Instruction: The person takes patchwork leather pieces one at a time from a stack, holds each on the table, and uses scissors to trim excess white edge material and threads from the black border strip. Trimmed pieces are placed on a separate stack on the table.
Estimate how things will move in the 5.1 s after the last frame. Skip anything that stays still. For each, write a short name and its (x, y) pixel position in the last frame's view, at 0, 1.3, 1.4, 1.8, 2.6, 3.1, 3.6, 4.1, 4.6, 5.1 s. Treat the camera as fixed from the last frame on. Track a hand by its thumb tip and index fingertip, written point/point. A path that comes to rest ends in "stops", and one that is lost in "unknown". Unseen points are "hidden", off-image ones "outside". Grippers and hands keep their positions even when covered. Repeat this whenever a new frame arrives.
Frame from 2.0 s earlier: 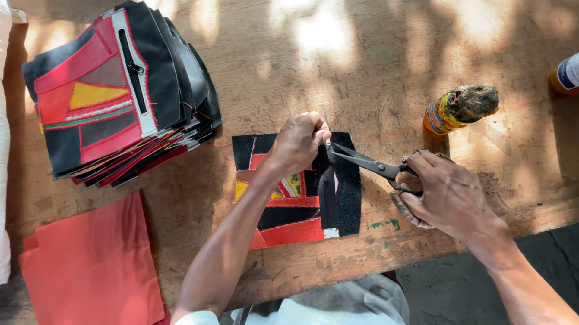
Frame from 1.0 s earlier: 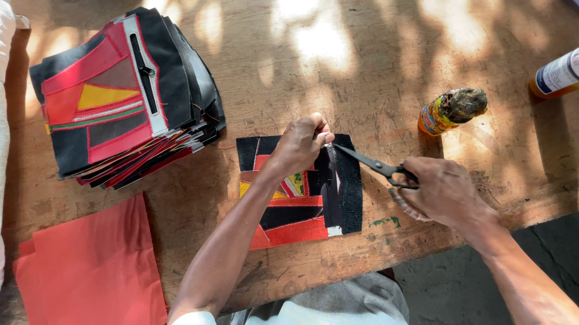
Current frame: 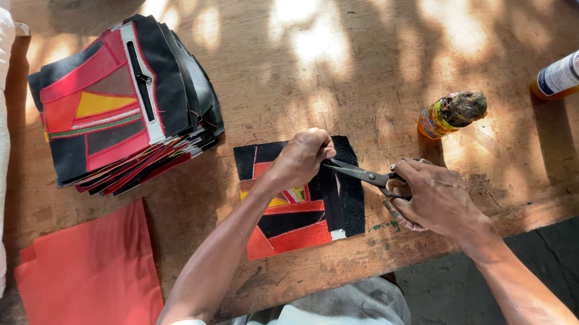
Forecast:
black scissors with wrapped handles: (373, 178) (394, 170) (392, 166) (372, 163) (387, 197) (360, 218) (344, 209) (369, 197) (363, 216) (345, 216)
patchwork leather piece with yellow-green patch: (299, 196) (337, 92) stops
patchwork leather piece with yellow triangle: (109, 102) (109, 102) (109, 102) (99, 96) (245, 203) stops
left hand: (324, 147)/(324, 157) (338, 53)/(327, 2) (321, 65)/(313, 25) (151, 130)/(125, 97) (273, 230)/(274, 210) (276, 213)/(280, 211) (282, 205)/(279, 204) (285, 223)/(291, 216) (283, 226)/(288, 218) (278, 219)/(281, 215)
right hand: (397, 195)/(404, 185) (397, 190)/(405, 182) (391, 183)/(402, 177) (370, 182)/(376, 182) (403, 219)/(406, 198) (383, 233)/(383, 203) (364, 218)/(361, 195) (386, 211)/(392, 195) (384, 230)/(384, 199) (369, 221)/(366, 203)

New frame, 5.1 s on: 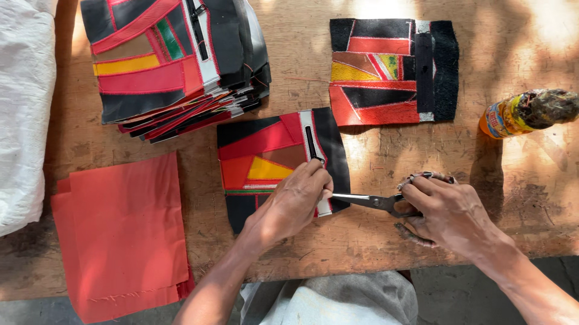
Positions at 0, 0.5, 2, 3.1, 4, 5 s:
black scissors with wrapped handles: (382, 203) (445, 174) (401, 189) (399, 192) (420, 186) (456, 167)
patchwork leather piece with yellow triangle: (283, 169) (255, 191) (303, 203) (302, 203) (305, 213) (400, 67)
left hand: (315, 194)/(320, 190) (269, 231)/(289, 193) (342, 155)/(332, 155) (336, 173)/(331, 174) (317, 174)/(311, 136) (445, 12)/outside
right hand: (407, 213)/(408, 194) (465, 188)/(474, 182) (424, 209)/(428, 180) (425, 211)/(429, 185) (432, 198)/(439, 185) (443, 176)/(460, 175)

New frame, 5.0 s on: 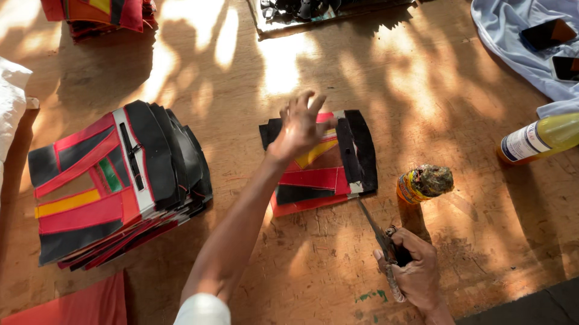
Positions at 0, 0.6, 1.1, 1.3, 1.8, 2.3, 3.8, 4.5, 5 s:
black scissors with wrapped handles: (384, 242) (367, 237) (357, 237) (359, 237) (363, 259) (315, 294) (323, 308) stops
patchwork leather piece with green patch and yellow stripe: (105, 182) (112, 176) (130, 205) (209, 267) (224, 286) stops
left hand: (337, 122)/(326, 94) (171, 216)/(144, 180) (116, 263)/(97, 253) outside/(222, 320) (240, 318)/(234, 295) (238, 309)/(240, 299) (252, 318)/(253, 317) outside/(253, 322) (257, 324)/(254, 322)
right hand: (375, 251)/(388, 249) (371, 254)/(376, 246) (366, 257)/(371, 245) (371, 255)/(375, 245) (367, 269)/(370, 256) (335, 306)/(327, 273) (347, 316)/(340, 287) (355, 321)/(343, 285) (353, 319)/(346, 289)

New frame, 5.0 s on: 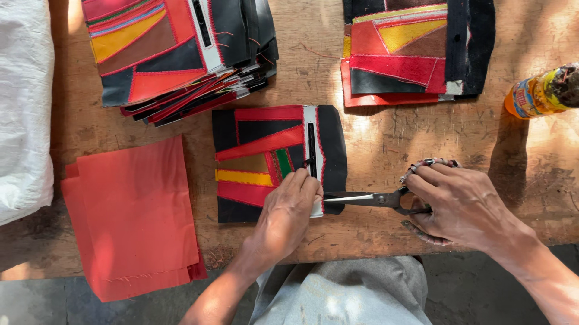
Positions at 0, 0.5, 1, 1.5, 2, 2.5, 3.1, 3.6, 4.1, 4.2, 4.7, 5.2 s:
black scissors with wrapped handles: (384, 200) (379, 197) (378, 194) (394, 177) (437, 134) (422, 170) (400, 181) (398, 176) (381, 164) (381, 165) (407, 175) (394, 190)
patchwork leather piece with green patch and yellow stripe: (280, 163) (278, 162) (275, 162) (271, 160) (294, 253) (295, 195) stops
left hand: (319, 196)/(316, 192) (314, 216)/(309, 199) (311, 217)/(310, 209) (314, 211)/(310, 201) (317, 167)/(320, 159) (313, 144)/(315, 136) (329, 138)/(323, 143) (337, 144)/(330, 145) (333, 143)/(324, 146) (331, 142)/(322, 143) (313, 168)/(334, 154) (312, 166)/(320, 163)
right hand: (412, 212)/(413, 184) (407, 209)/(404, 180) (406, 204)/(403, 181) (414, 192)/(424, 180) (450, 156)/(460, 145) (445, 189)/(455, 163) (424, 204)/(429, 171) (422, 198)/(429, 169) (406, 188)/(415, 166) (405, 187)/(415, 171) (433, 200)/(439, 178) (422, 215)/(424, 181)

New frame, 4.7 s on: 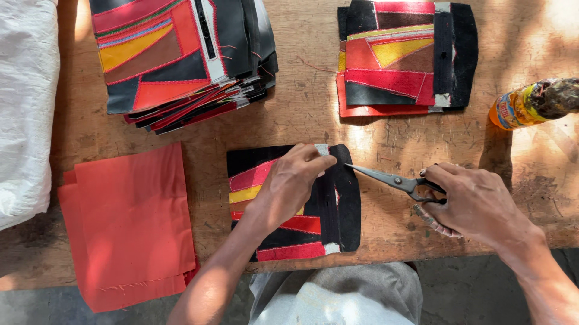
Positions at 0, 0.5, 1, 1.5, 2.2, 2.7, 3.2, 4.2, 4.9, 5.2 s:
black scissors with wrapped handles: (401, 182) (389, 196) (381, 183) (407, 175) (552, 140) (490, 145) (460, 156) (512, 160) (421, 131) (377, 139)
patchwork leather piece with green patch and yellow stripe: (294, 202) (294, 202) (295, 203) (294, 202) (417, 51) (412, 46) (410, 48) (401, 58) stops
patchwork leather piece with thin green and blue stripes: (170, 40) (170, 40) (170, 40) (170, 40) (170, 40) (170, 40) (170, 40) (170, 40) (170, 40) (174, 26)
left hand: (312, 174)/(331, 161) (310, 172)/(319, 169) (317, 169)/(320, 164) (271, 206)/(228, 175) (342, 42)/(340, 29) (388, 20)/(384, 5) (387, 78)/(376, 86) (539, 142)/(519, 90) (329, 108)/(316, 74) (187, 83)/(181, 44)
right hand: (426, 206)/(431, 185) (416, 219)/(417, 187) (405, 205)/(405, 174) (421, 195)/(425, 180) (519, 161)/(538, 155) (495, 167)/(505, 162) (469, 182)/(487, 185) (530, 196)/(536, 177) (409, 154)/(424, 146) (377, 165)/(387, 154)

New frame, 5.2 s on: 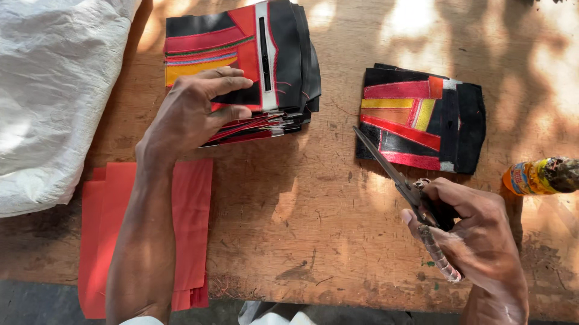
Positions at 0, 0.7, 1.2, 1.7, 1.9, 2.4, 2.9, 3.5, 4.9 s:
black scissors with wrapped handles: (410, 192) (425, 220) (435, 249) (405, 253) (403, 250) (408, 246) (426, 253) (403, 263) (455, 230)
patchwork leather piece with thin green and blue stripes: (233, 61) (314, 201) (316, 202) (318, 204) (318, 204) (316, 205) (312, 205) (317, 206) (316, 234)
left hand: (245, 114)/(248, 82) (333, 247)/(324, 232) (351, 237)/(351, 234) (357, 227)/(352, 226) (360, 225)/(352, 227) (349, 225)/(350, 225) (338, 247)/(348, 245) (341, 250)/(350, 244) (342, 193)/(357, 186)
right hand: (408, 216)/(418, 207) (440, 245)/(446, 228) (454, 273)/(464, 244) (427, 274)/(435, 249) (426, 268)/(431, 243) (429, 264)/(439, 246) (446, 274)/(461, 253) (424, 280)/(427, 252) (470, 248)/(481, 234)

